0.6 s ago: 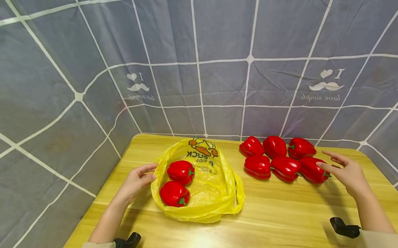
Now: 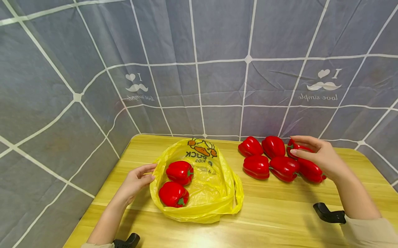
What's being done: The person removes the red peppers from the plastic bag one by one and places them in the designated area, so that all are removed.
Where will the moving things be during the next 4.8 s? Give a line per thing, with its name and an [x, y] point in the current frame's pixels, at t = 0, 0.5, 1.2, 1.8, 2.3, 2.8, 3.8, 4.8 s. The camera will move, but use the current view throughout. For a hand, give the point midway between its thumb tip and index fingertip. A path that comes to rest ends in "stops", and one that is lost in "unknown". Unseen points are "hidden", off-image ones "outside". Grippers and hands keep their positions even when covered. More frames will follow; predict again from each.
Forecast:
right hand: [290, 146] [266, 143] [232, 140] [207, 142] [190, 150] [180, 159] [177, 171] [179, 168]

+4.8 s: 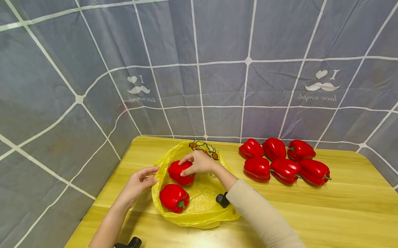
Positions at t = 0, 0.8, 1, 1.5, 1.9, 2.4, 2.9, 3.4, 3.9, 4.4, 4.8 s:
red bell pepper: [182, 173] [187, 164] [191, 162] [204, 160] [214, 161] [228, 164] [248, 169] [259, 176] [265, 188] [266, 193] [266, 193]
right hand: [177, 171] [184, 162] [190, 160] [205, 158] [214, 159] [230, 162] [250, 167] [262, 177] [268, 187] [268, 192] [267, 193]

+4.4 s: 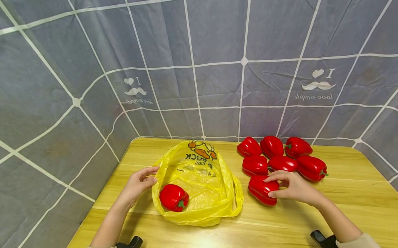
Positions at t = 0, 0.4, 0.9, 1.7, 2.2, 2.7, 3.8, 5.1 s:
right hand: [266, 189] [265, 190] [264, 188] [263, 186] [259, 178] [248, 172] [203, 167] [170, 181]

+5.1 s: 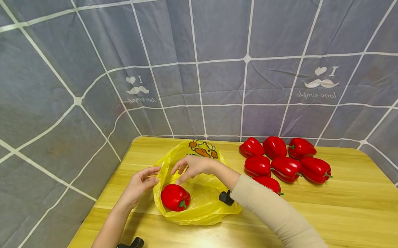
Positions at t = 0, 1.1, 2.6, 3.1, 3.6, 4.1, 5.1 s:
red bell pepper: [175, 198] [176, 199] [178, 197] [182, 190] [187, 183] [190, 180] [201, 171]
right hand: [172, 181] [168, 191] [173, 193] [177, 186] [182, 179] [186, 175] [198, 166]

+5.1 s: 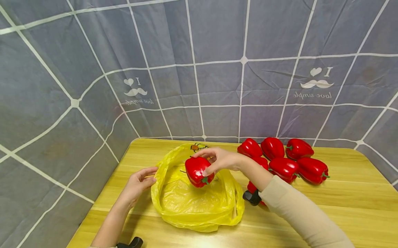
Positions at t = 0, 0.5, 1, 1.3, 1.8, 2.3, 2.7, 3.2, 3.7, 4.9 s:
red bell pepper: [200, 172] [210, 168] [223, 165] [229, 163] [244, 164] [255, 165] [263, 165] [275, 166] [285, 172] hidden
right hand: [196, 166] [207, 162] [221, 159] [229, 158] [244, 159] [255, 159] [264, 159] [277, 161] [286, 167] unknown

